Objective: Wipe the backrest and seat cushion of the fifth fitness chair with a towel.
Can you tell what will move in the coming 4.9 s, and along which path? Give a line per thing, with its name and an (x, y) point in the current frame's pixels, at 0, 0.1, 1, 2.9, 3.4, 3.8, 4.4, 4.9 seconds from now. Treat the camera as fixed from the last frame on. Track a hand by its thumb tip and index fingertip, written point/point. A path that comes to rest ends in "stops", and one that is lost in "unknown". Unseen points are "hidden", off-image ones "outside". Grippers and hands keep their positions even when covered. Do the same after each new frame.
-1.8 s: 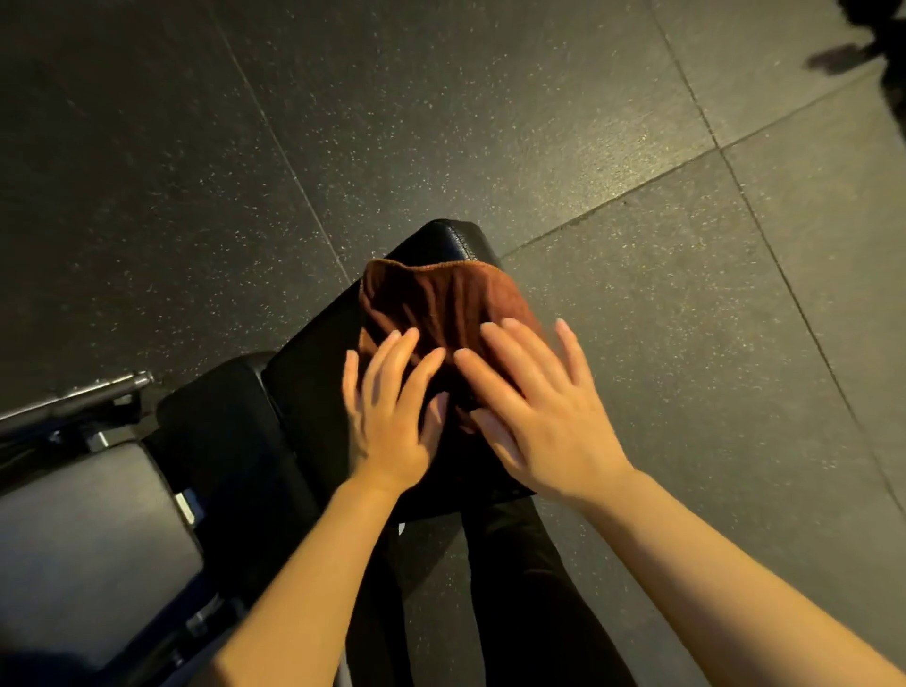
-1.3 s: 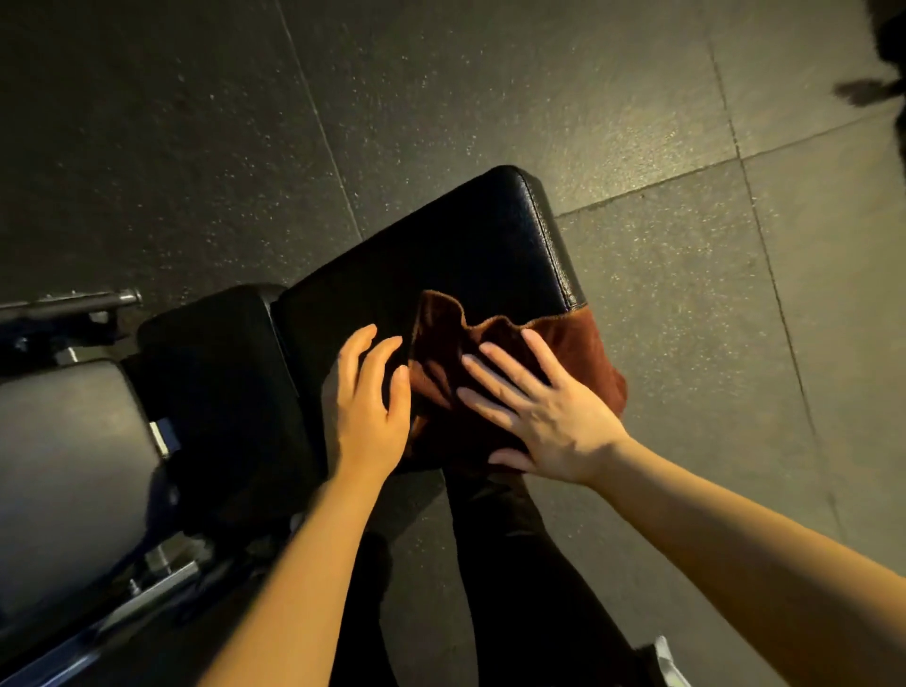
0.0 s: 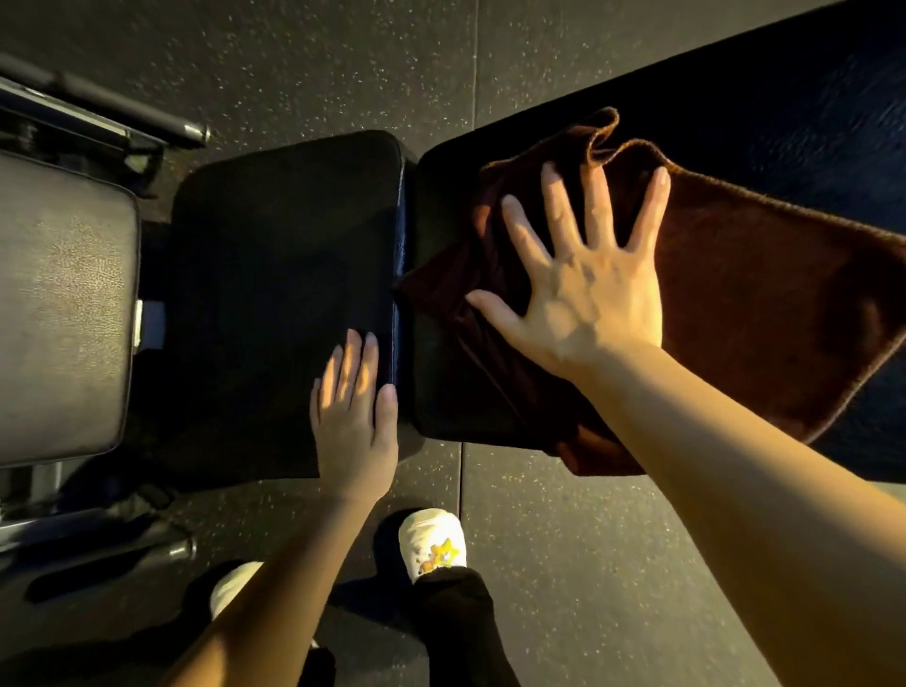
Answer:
brown towel: (658, 297) (635, 297) (420, 318) (324, 432) (306, 437) (268, 416) (222, 439) (224, 403)
left hand: (384, 379)/(364, 336) (369, 390)/(352, 343) (283, 416)/(261, 366) (259, 407)/(245, 354) (133, 504)/(131, 470) (118, 515)/(113, 536) (110, 514)/(112, 539) (111, 511)/(110, 535)
right hand: (472, 284)/(510, 186) (459, 274)/(500, 178) (298, 324)/(322, 251) (359, 477)/(309, 404) (282, 487)/(219, 414) (227, 483)/(193, 425) (238, 486)/(175, 469) (161, 472)/(147, 423)

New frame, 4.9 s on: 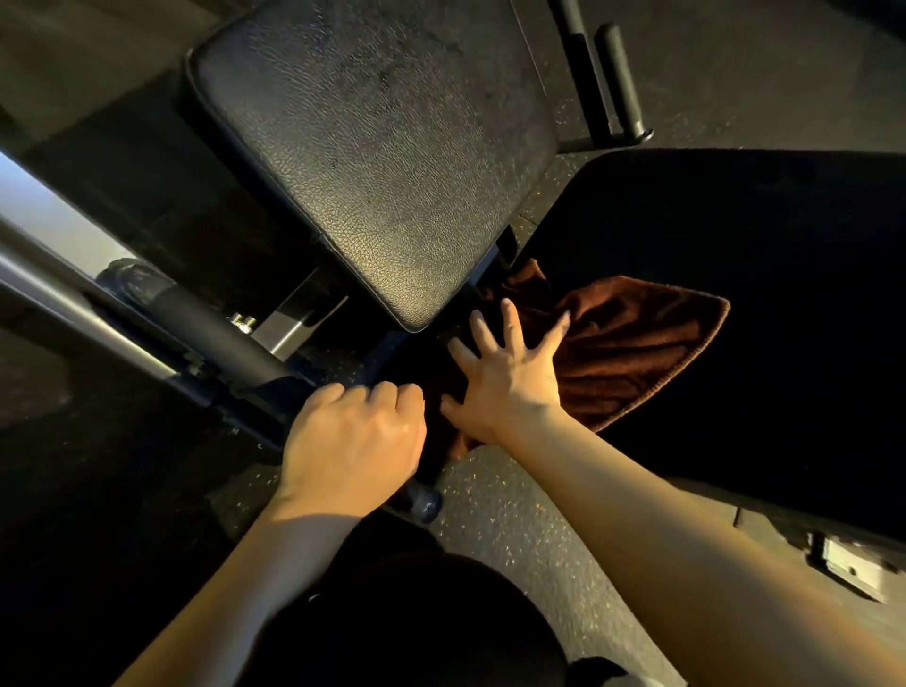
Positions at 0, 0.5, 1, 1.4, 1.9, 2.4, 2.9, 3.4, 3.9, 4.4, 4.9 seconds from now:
brown towel: (573, 357) (610, 384) (576, 354) (600, 378) (576, 348) (680, 392) (622, 345) (670, 355) (620, 247) (608, 259) (804, 303)
left hand: (405, 394)/(384, 424) (426, 395)/(429, 348) (427, 395)/(430, 341) (408, 426)/(420, 360) (400, 421)/(421, 351) (430, 453)/(437, 366) (425, 447)/(432, 356) (447, 228)/(456, 164) (440, 227)/(443, 179) (438, 232)/(434, 189) (446, 237)/(433, 195)
right hand: (438, 393)/(450, 332) (550, 446)/(514, 356) (446, 396)/(471, 320) (515, 423)/(537, 337) (445, 372)/(489, 303) (582, 418)/(624, 328) (470, 358)/(505, 295) (598, 313)/(624, 256) (539, 213)/(565, 179) (536, 250)/(557, 212) (769, 261)/(786, 220)

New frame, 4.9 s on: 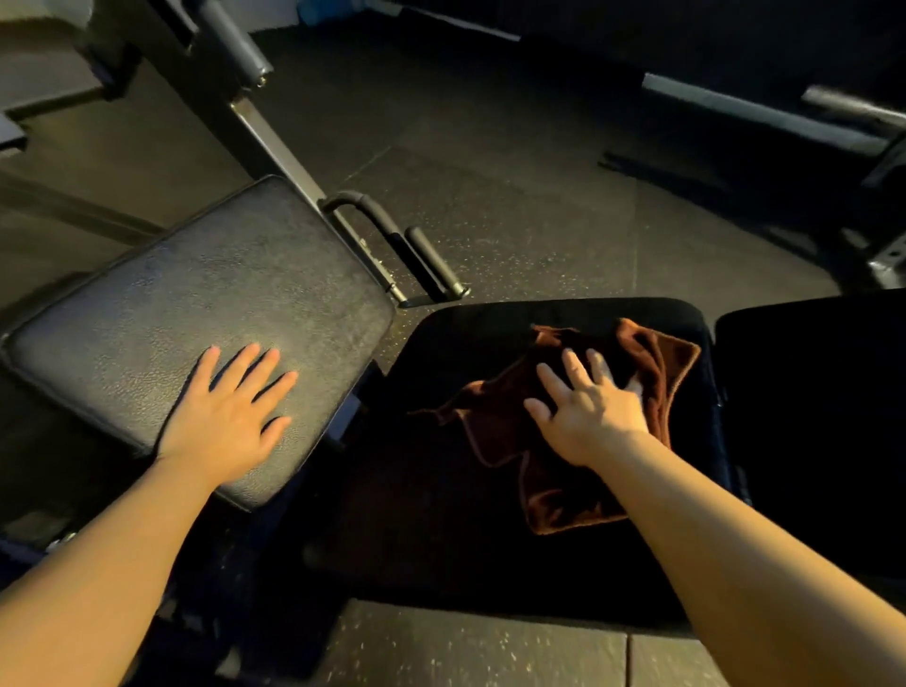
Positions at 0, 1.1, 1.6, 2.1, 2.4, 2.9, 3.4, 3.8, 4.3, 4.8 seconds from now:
brown towel: (573, 418) (626, 370) (640, 398) (640, 354) (617, 369) (640, 343) (626, 345) (629, 335) (619, 338) (556, 345)
left hand: (283, 416)/(274, 378) (537, 401)/(518, 360) (578, 381)/(565, 353) (706, 356)/(692, 321) (661, 375)/(661, 339) (693, 338)/(686, 310) (668, 318)/(658, 320) (687, 309)/(668, 329) (667, 310)/(657, 323) (577, 327)/(573, 313)
right hand: (529, 396)/(541, 359) (559, 364)/(571, 329) (761, 331)/(758, 307) (760, 319)/(760, 293) (757, 322)/(763, 290) (774, 320)/(757, 314) (767, 325)/(773, 328) (760, 324)/(768, 333) (743, 323)/(752, 333) (698, 336)/(686, 317)

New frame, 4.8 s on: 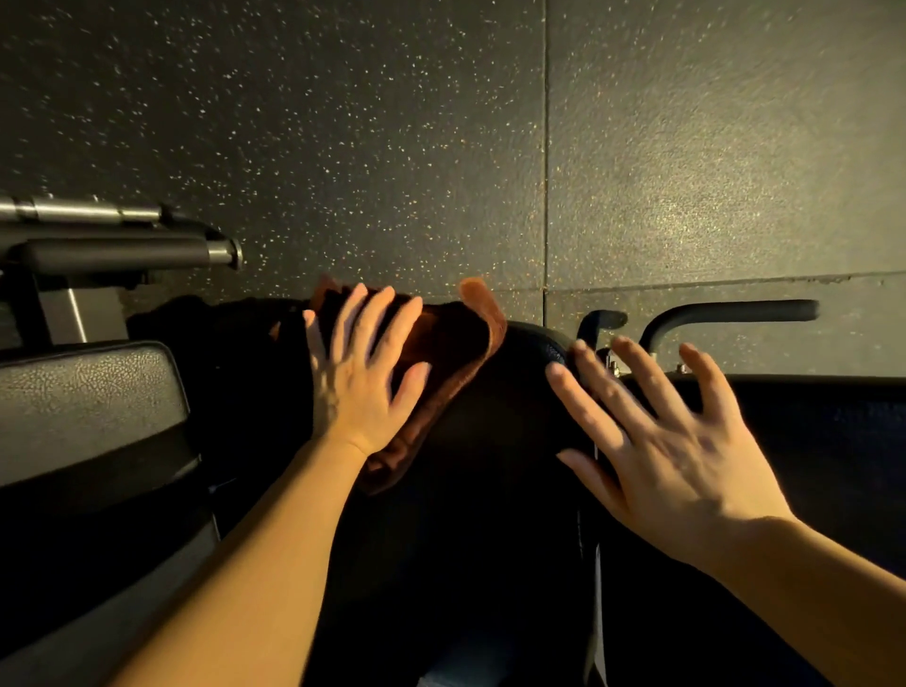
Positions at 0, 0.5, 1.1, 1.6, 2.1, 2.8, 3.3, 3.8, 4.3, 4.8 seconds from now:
brown towel: (403, 371) (365, 376) (322, 352) (290, 352) (333, 358) (283, 365) (343, 377) (398, 424) (343, 373) (343, 411)
left hand: (421, 353)/(412, 297) (413, 327)/(407, 300) (370, 342)/(354, 297) (286, 303)/(277, 294) (375, 351)/(352, 308) (311, 342)/(267, 313) (414, 348)/(366, 301) (315, 493)/(309, 456) (105, 499)/(66, 462) (110, 505)/(68, 460)
right hand: (573, 444)/(569, 359) (442, 363)/(455, 305) (416, 392)/(440, 301) (415, 386)/(439, 297) (416, 377)/(438, 296) (419, 370)/(442, 295) (420, 342)/(430, 295) (356, 418)/(340, 366) (242, 442)/(222, 371) (298, 474)/(256, 402)

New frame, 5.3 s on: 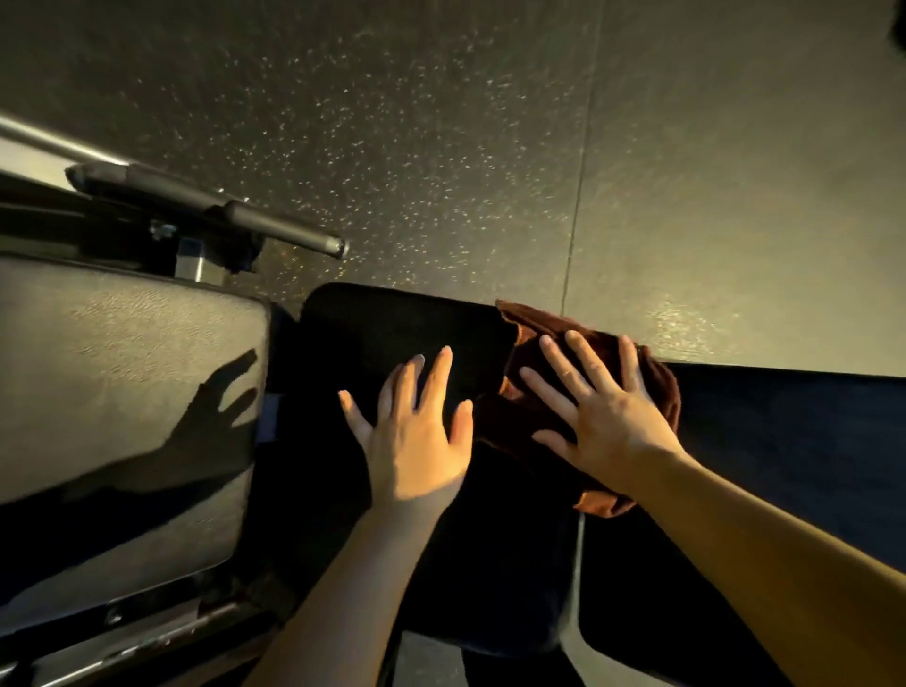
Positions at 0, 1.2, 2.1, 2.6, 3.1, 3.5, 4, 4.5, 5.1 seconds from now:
brown towel: (573, 401) (658, 464) (479, 434) (463, 425) (447, 530) (389, 572) (386, 626) (339, 566) (345, 552)
left hand: (463, 404)/(444, 354) (531, 451)/(518, 416) (359, 558)/(350, 513) (367, 575)/(362, 517) (269, 606)/(262, 577) (275, 603)/(261, 588) (252, 645)/(252, 622) (190, 661)/(197, 638) (184, 676)/(182, 644)
right hand: (532, 428)/(527, 371) (596, 530)/(598, 455) (402, 455)/(408, 396) (391, 451)/(406, 394) (388, 541)/(401, 480) (348, 599)/(344, 540) (355, 669)/(352, 586) (305, 598)/(280, 548) (302, 592)/(299, 561)

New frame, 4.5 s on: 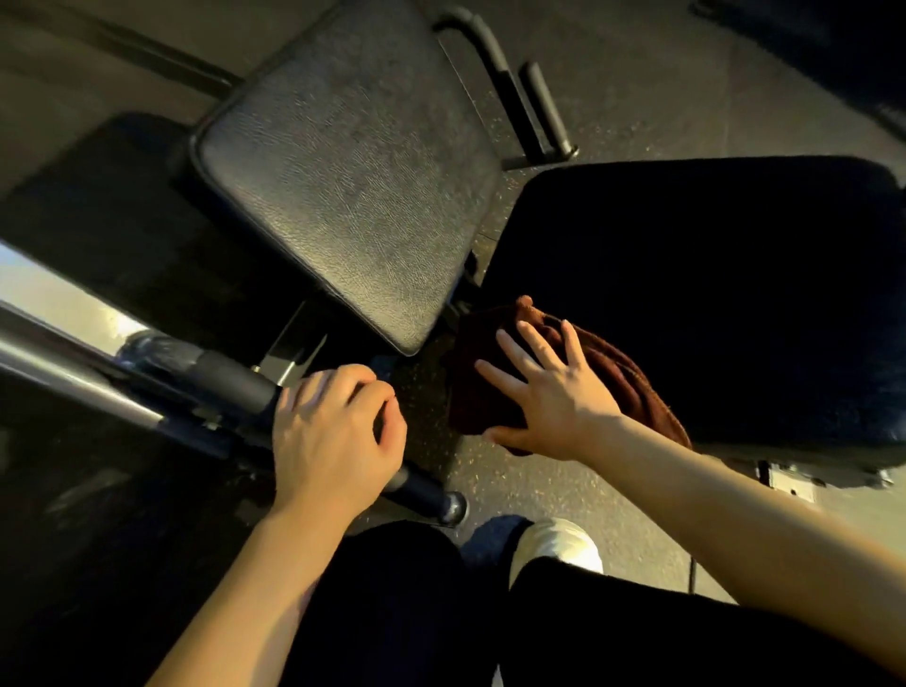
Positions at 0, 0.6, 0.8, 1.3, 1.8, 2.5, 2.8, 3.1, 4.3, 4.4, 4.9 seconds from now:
brown towel: (552, 382) (549, 384) (551, 400) (323, 215) (283, 176) (274, 64) (309, 27) (343, 30) (382, 17) (369, 33) (345, 48)
left hand: (379, 397)/(376, 395) (382, 394)/(371, 379) (350, 363)/(342, 347) (261, 312)/(245, 292) (264, 315)/(241, 279) (204, 116)/(132, 50) (209, 105)/(159, 32) (215, 84)/(179, 38) (221, 73)/(197, 33) (223, 72)/(196, 36) (231, 69)/(197, 22)
right hand: (486, 429)/(476, 354) (472, 435)/(475, 399) (466, 401)/(464, 404) (344, 138)/(320, 111) (256, 201)/(221, 150) (214, 105)/(193, 107) (270, 19)/(276, 53) (312, 7)/(312, 35) outside/(342, 11) outside/(329, 33) outside/(308, 26)

